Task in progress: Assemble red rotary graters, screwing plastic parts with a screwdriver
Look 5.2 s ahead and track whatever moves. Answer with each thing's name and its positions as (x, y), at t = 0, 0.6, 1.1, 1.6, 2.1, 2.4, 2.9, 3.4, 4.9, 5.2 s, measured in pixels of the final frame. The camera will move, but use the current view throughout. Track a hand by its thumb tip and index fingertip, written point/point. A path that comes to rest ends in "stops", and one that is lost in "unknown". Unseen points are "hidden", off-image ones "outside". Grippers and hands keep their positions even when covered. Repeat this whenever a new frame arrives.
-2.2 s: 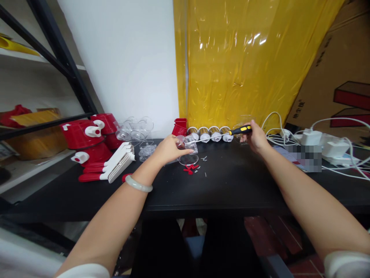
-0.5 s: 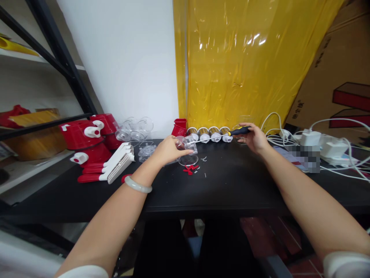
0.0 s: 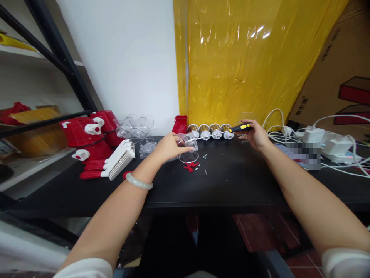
right hand: (248, 122)/(243, 121) (256, 116)/(243, 124) (248, 119)/(247, 122) (256, 119)/(242, 122) (248, 119)/(247, 124) (248, 122)/(243, 122) (251, 117)/(247, 127) stops

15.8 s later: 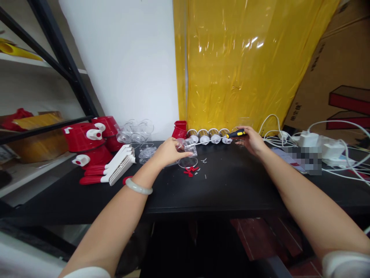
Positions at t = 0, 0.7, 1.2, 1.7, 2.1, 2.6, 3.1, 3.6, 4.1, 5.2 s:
right hand: (243, 127)/(239, 128) (242, 125)/(240, 129) (244, 126)/(241, 129) (243, 127)/(240, 128) (248, 127)/(242, 128) (247, 126)/(240, 131) (249, 122)/(243, 132) (245, 124)/(241, 133) stops

